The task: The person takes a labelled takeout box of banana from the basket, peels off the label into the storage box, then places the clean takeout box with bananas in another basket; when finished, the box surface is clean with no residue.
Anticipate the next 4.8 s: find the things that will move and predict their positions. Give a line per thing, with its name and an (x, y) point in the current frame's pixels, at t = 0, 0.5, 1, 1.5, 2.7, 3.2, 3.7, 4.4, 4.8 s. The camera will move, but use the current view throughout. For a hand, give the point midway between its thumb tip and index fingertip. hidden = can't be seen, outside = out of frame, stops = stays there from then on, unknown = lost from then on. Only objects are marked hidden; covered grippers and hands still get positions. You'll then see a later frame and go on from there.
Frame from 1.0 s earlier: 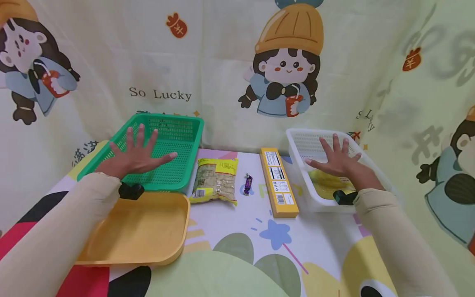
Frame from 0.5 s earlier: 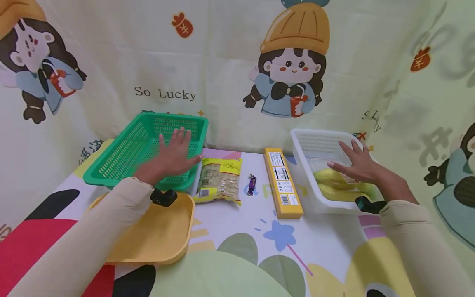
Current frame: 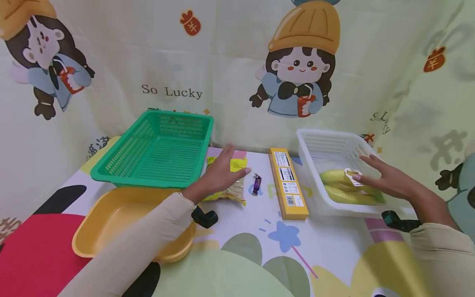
left hand: (241, 157) (277, 170) (297, 175) (312, 177) (332, 184) stops
right hand: (361, 166) (379, 173) (387, 179) (388, 185) (388, 183) (390, 183) (392, 186) (397, 185) (401, 186)

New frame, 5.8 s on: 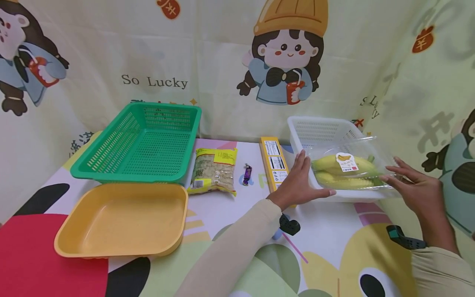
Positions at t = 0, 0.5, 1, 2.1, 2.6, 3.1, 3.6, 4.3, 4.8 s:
clear plastic takeout box of bananas: (347, 167) (346, 166) (349, 163) (352, 143) (342, 142) (330, 139) (317, 138) (289, 148) (270, 155)
left hand: (322, 173) (322, 173) (322, 173) (326, 151) (316, 144) (304, 141) (293, 139) (263, 154) (244, 165)
right hand: (391, 171) (389, 173) (395, 172) (400, 165) (386, 161) (371, 157) (355, 158) (329, 170) (314, 174)

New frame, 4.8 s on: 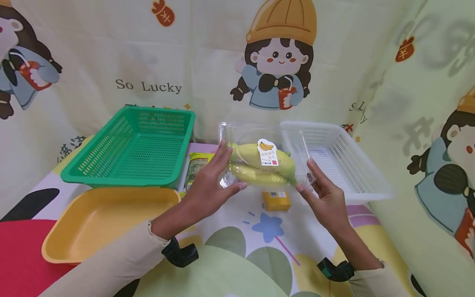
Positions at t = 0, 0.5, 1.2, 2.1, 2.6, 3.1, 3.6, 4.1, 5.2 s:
clear plastic takeout box of bananas: (263, 158) (249, 166) (244, 178) (240, 195) (241, 207) (238, 218) stops
left hand: (238, 167) (223, 178) (214, 192) (209, 206) (209, 221) (206, 234) (205, 233) (206, 230) (207, 222)
right hand: (306, 176) (294, 185) (285, 196) (282, 208) (285, 220) (283, 232) (281, 237) (284, 231) (250, 202)

